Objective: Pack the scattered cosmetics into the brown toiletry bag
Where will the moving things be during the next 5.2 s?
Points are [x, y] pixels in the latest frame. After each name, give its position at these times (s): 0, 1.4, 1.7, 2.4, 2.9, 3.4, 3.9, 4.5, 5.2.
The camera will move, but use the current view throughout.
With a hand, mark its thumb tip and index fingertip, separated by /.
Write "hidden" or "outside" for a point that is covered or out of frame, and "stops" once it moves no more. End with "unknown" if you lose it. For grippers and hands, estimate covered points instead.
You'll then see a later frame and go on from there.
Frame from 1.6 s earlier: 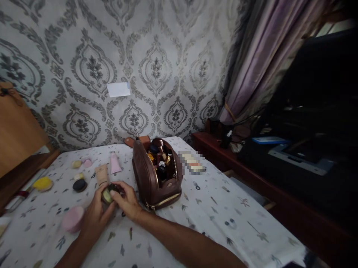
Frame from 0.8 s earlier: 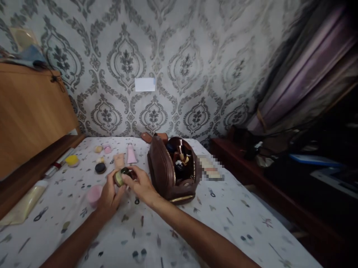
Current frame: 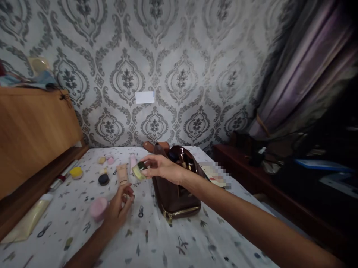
small green jar with dark lid: [139, 170] [155, 169] [152, 170] [154, 170] [155, 174] [156, 167] [168, 150] [172, 148] hidden
left hand: [134, 194]/[132, 186] [149, 167]/[160, 173] [144, 166]/[157, 177] [147, 167]/[162, 176] [147, 168]/[160, 183] [148, 170]/[165, 178] [148, 170]/[155, 177] [149, 177]/[154, 186] [150, 178]/[155, 186]
right hand: [140, 174]/[140, 164] [157, 167]/[150, 158] unknown

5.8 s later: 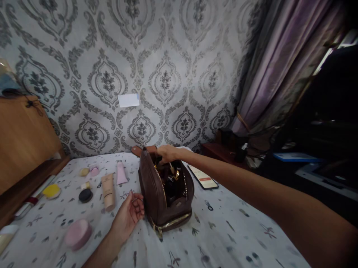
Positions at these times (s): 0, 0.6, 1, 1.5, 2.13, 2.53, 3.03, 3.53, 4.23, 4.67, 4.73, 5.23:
round pink jar: [78, 234] [78, 234] [78, 234] [78, 234] [76, 233] [79, 230] [93, 207] [110, 199] [104, 204] [106, 205] stops
left hand: [135, 189]/[141, 198] [135, 189]/[141, 199] [137, 191]/[144, 201] [117, 179]/[127, 188] [74, 242]/[79, 217] [80, 242]/[82, 224] [85, 215]/[91, 197] [114, 208]/[111, 184] [114, 207]/[106, 193] [113, 208]/[102, 193] stops
right hand: [160, 165]/[160, 159] [161, 166]/[159, 161] [154, 156]/[155, 159] [104, 248]/[114, 260] [103, 229]/[99, 228] [101, 215]/[103, 200] [100, 209]/[98, 213] [116, 192]/[106, 200] [108, 206]/[106, 204] [99, 219]/[109, 198] [99, 217]/[109, 198] [106, 206]/[110, 196]

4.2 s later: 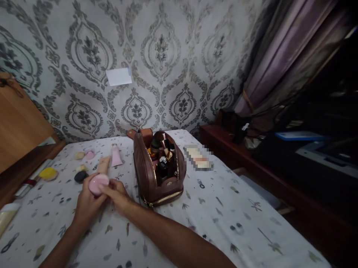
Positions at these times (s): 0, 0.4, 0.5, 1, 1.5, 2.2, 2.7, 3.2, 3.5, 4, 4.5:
round pink jar: [98, 184] [101, 185] [101, 185] [101, 185] [100, 185] [108, 183] [110, 183] [108, 184] [106, 185] [106, 186] [95, 186]
left hand: [107, 186]/[99, 175] [107, 188]/[96, 175] [106, 188]/[96, 174] [107, 189]/[96, 174] [107, 188]/[96, 173] [110, 190]/[106, 176] [111, 192]/[106, 177] [102, 184]/[107, 182] [94, 180]/[108, 190] [91, 180]/[110, 195] [102, 187]/[110, 198]
right hand: [98, 186]/[99, 184] [91, 197]/[101, 179] [91, 196]/[101, 179] [97, 187]/[103, 177] [97, 184]/[102, 177] [108, 182]/[107, 177] [110, 182]/[110, 175] [110, 182]/[109, 175] [105, 186]/[106, 177] [103, 183]/[106, 179] [91, 180]/[100, 173]

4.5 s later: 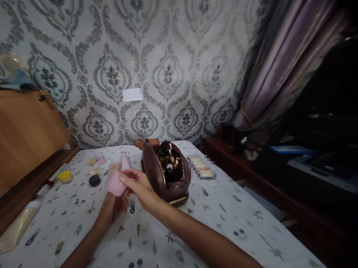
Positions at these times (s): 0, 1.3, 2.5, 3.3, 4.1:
round pink jar: [117, 184] [163, 151] [163, 153] hidden hidden
left hand: [119, 188]/[124, 198] [142, 185]/[148, 197] [145, 186]/[150, 199] stops
right hand: [119, 177]/[121, 174] [161, 147]/[165, 148] [163, 159]/[159, 149] [164, 161]/[160, 158] [163, 158]/[160, 157]

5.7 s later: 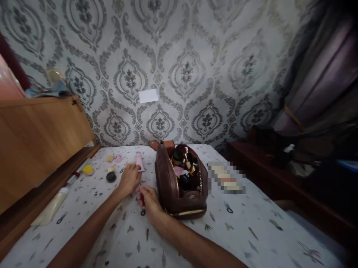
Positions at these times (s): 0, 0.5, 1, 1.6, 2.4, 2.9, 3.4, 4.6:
silver bottle with red band: [76, 174] [76, 174] [76, 174] [76, 174] [76, 174] [77, 171] [78, 169] [137, 182]
beige cosmetic tube: [126, 168] [127, 181] [127, 191] [105, 201] stops
left hand: [140, 172]/[141, 171] [139, 172]/[141, 167] [139, 171]/[139, 168] [118, 183]/[125, 174] [72, 181]/[73, 183] unknown
right hand: [138, 188]/[137, 192] [136, 187]/[136, 189] [133, 188]/[133, 191] [129, 190]/[130, 192] [113, 222]/[109, 212] [113, 233]/[116, 221] [115, 221]/[117, 220] [132, 184]/[130, 187]

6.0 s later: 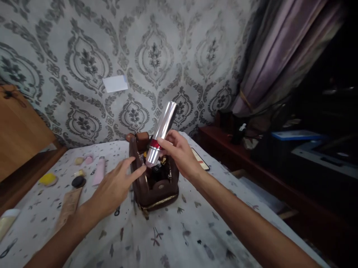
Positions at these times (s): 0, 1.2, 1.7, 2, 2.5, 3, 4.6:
left hand: [123, 178]/[145, 165] [125, 179]/[143, 166] [126, 178]/[143, 166] [126, 179]/[142, 167] [130, 174]/[129, 158] [134, 182]/[138, 169] [74, 174]/[72, 174]
right hand: [157, 137]/[160, 139] [140, 164]/[136, 155] [131, 154]/[134, 153] unknown

